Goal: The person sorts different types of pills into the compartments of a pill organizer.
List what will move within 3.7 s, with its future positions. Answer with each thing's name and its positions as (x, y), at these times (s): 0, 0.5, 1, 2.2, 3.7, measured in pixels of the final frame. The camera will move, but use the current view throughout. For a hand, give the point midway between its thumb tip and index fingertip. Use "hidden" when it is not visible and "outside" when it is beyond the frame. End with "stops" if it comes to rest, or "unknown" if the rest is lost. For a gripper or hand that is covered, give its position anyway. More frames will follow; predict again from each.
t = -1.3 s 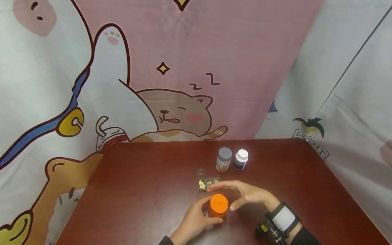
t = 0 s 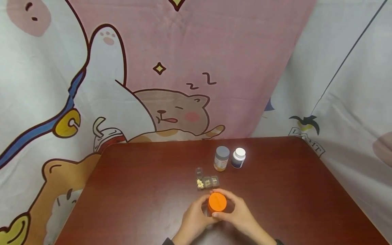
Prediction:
orange pill bottle with orange cap: (217, 204) (217, 203) (219, 200) (266, 160) (265, 160)
left hand: (217, 209) (218, 207) (219, 204) (197, 198) (201, 176)
right hand: (212, 205) (212, 203) (215, 199) (268, 152) (208, 195)

